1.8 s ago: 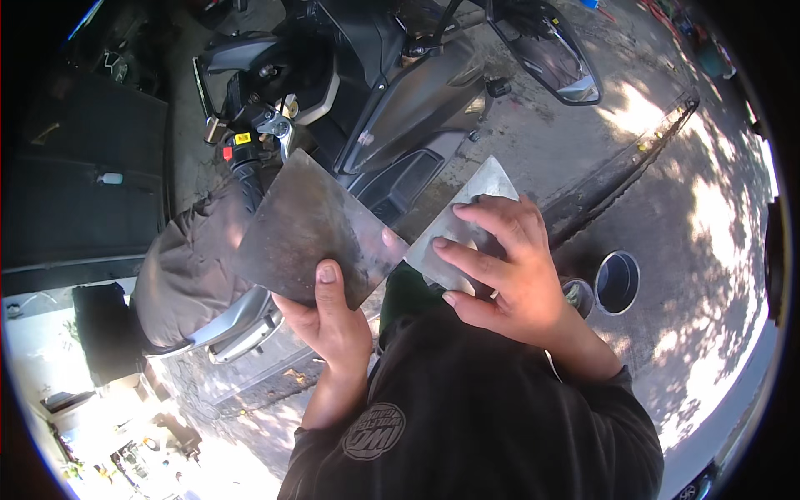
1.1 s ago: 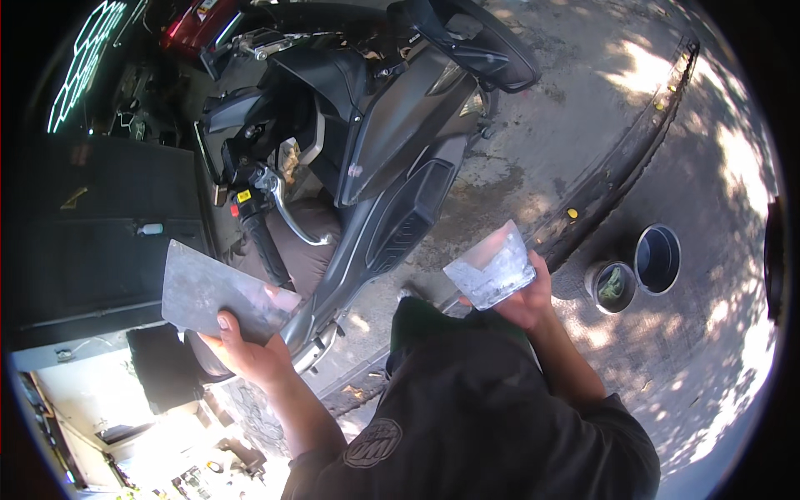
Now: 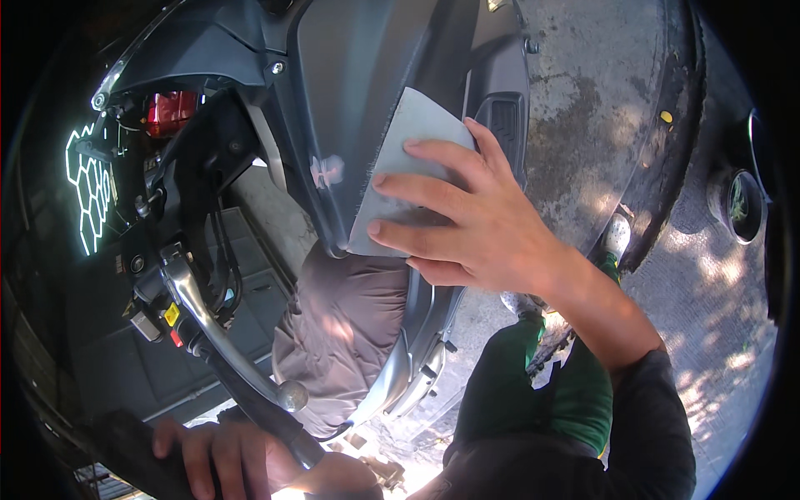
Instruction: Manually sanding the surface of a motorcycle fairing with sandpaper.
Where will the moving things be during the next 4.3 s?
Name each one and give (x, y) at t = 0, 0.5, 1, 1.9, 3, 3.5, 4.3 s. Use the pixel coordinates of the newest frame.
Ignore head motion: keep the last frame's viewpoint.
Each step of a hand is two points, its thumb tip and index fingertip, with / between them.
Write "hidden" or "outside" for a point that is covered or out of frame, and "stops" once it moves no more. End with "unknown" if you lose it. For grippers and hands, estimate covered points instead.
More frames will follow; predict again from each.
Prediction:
large dark metal putty plate: (135, 452) (132, 448) (132, 447) (125, 444) (125, 438) (122, 442) (216, 432)
small silver metal putty spreader: (414, 177) (426, 180) (415, 187) (423, 192) (415, 175) (417, 157) (599, 405)
left hand: (170, 477)/(155, 440) (169, 483)/(159, 443) (173, 497)/(159, 454) outside/(158, 458) (167, 492)/(160, 463) (162, 481)/(154, 457) (229, 484)/(177, 407)
right hand: (429, 265)/(393, 238) (436, 262)/(402, 241) (426, 264)/(390, 247) (428, 268)/(402, 249) (429, 255)/(392, 228) (430, 241)/(395, 208) (587, 444)/(520, 492)

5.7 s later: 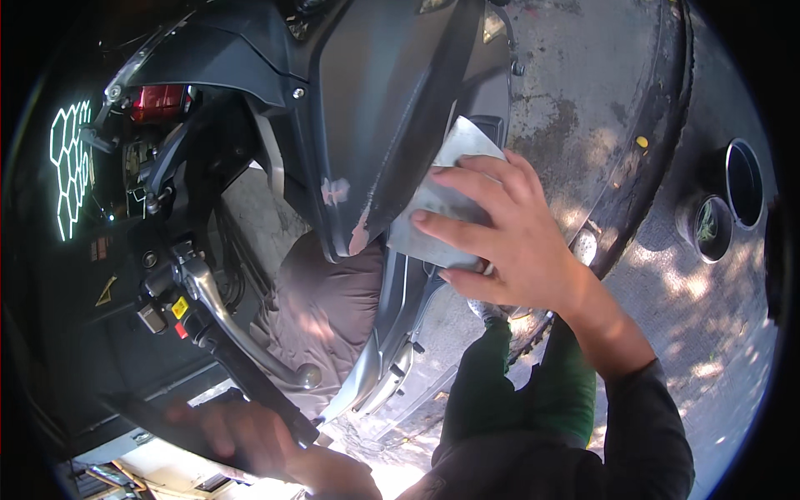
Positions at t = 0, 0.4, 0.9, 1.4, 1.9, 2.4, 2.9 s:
large dark metal putty plate: (181, 432) (140, 433) (133, 425) (133, 421) (133, 417) (134, 412) hidden
small silver metal putty spreader: (448, 197) (410, 176) (415, 174) (412, 185) (422, 206) (413, 167) (423, 160)
left hand: (192, 455)/(176, 407) (167, 459)/(161, 416) (172, 462)/(166, 425) stops
right hand: (460, 273)/(430, 230) (425, 254)/(390, 231) (432, 244)/(395, 227) (422, 254)/(391, 238) (430, 276)/(399, 255) (429, 240)/(394, 217) (440, 232)/(406, 205)

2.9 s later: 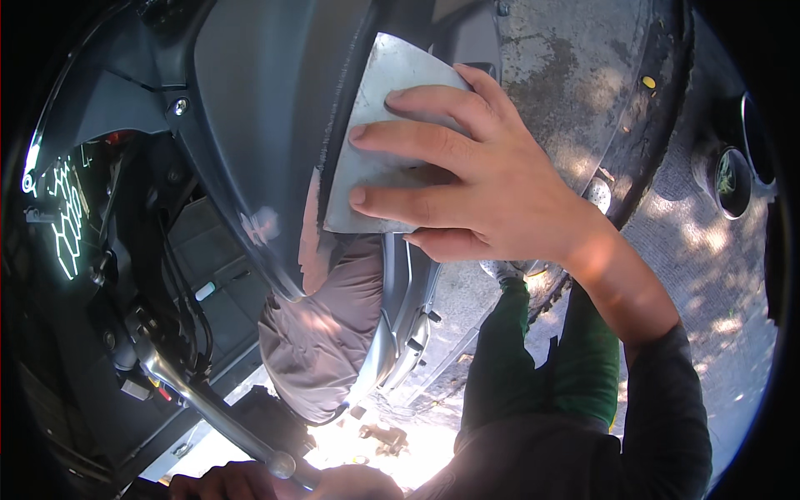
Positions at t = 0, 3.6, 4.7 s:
small silver metal putty spreader: (394, 137) (490, 69) (376, 71)
right hand: (433, 228)/(377, 208) (513, 141)/(492, 34) (412, 115)/(384, 45)

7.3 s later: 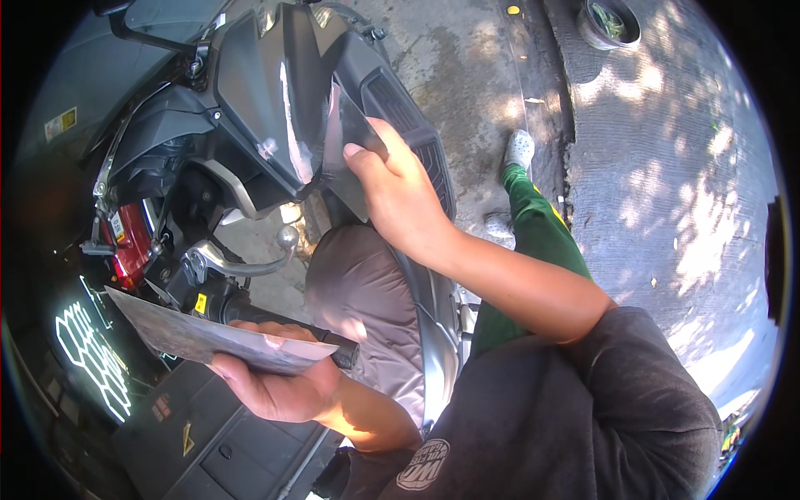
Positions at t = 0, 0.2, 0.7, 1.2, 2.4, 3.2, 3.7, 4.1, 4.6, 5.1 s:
large dark metal putty plate: (215, 337) (216, 336) (217, 337) (218, 337) (398, 315) (482, 221) (506, 248) (507, 242) (511, 243) (507, 250)
small silver metal putty spreader: (350, 147) (340, 152) (339, 172) (306, 160) (654, 248) (566, 106) (375, 162) (342, 151) (351, 153) (349, 158)
left hand: (207, 369)/(217, 323) (207, 369)/(210, 320) (209, 370)/(213, 320) (209, 370)/(216, 322) (422, 360)/(353, 307) (482, 222)/(474, 218) (501, 251)/(492, 248) (501, 256)/(492, 253) (508, 248)/(500, 245) (509, 258)/(502, 254)
right hand: (354, 152)/(348, 136) (346, 158)/(341, 141) (373, 181)/(351, 160) (342, 167)/(314, 152) (640, 300)/(613, 304) (622, 74)/(549, 80) (398, 211)/(364, 173) (362, 200)/(333, 167) (369, 198)/(341, 166) (368, 208)/(339, 169)

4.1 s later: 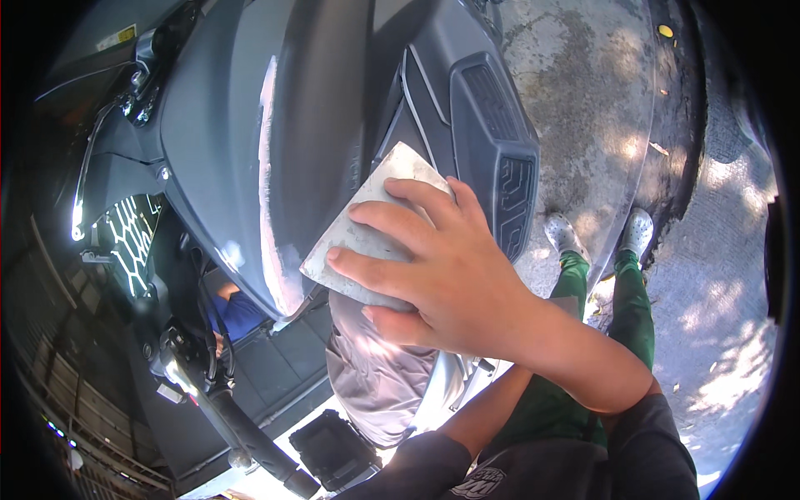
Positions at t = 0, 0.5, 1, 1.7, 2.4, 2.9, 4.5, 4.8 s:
large dark metal putty plate: (564, 307) (567, 308) (561, 312) (558, 313) (560, 317) (561, 316) (554, 293) (557, 256)
small silver metal putty spreader: (375, 229) (392, 227) (387, 233) (379, 241) (375, 236) (374, 238) (595, 263) (609, 306)
left hand: (550, 320)/(544, 309) (562, 313)/(556, 302) (557, 323)/(554, 312) (558, 314)/(554, 307) (559, 314)/(555, 306) (561, 320)/(559, 310) (557, 288)/(552, 281) (556, 266)/(552, 244)
right hand: (385, 314)/(348, 272) (399, 305)/(365, 261) (394, 316)/(359, 268) (389, 328)/(350, 283) (374, 324)/(341, 286) (379, 323)/(347, 290) (580, 302)/(576, 248) (602, 358)/(600, 310)

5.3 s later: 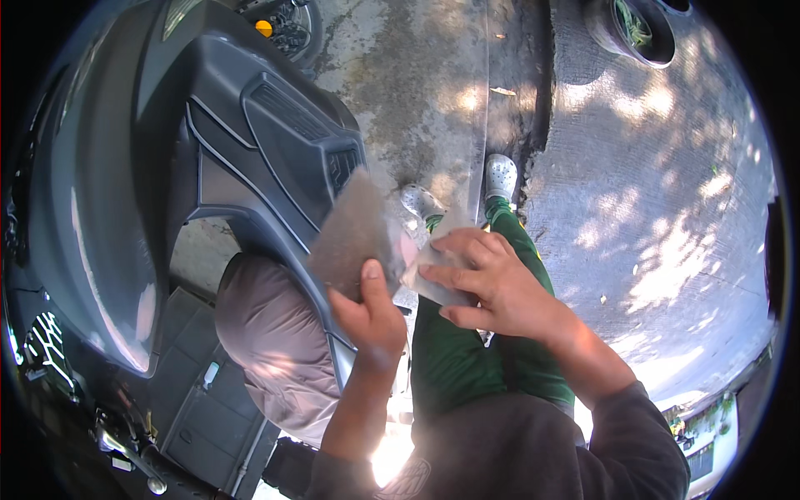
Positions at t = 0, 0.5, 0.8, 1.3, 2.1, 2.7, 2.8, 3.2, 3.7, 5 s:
large dark metal putty plate: (359, 242) (439, 276) (459, 295) (446, 280) (455, 295) hidden hidden hidden (442, 283) (461, 300)
small silver metal putty spreader: (445, 262) (425, 204) (209, 215) (177, 203) (190, 231) (194, 246) (200, 253) (200, 243) (188, 213) (191, 225)
left hand: (366, 261)/(338, 240) (428, 283)/(418, 276) (449, 285)/(444, 278) (444, 283)/(435, 274) (445, 285)/(435, 273) (447, 277)/(439, 267) (444, 277)/(436, 268) (442, 275)/(437, 268) (438, 281)/(436, 275) (442, 287)/(440, 278)
right hand: (458, 306)/(437, 265) (465, 234)/(393, 179) (264, 269)/(194, 239) (222, 252)/(171, 240) (233, 286)/(181, 267) (231, 313)/(178, 289) (234, 319)/(181, 293) (240, 300)/(184, 270) (229, 263)/(181, 250) (230, 288)/(187, 277)

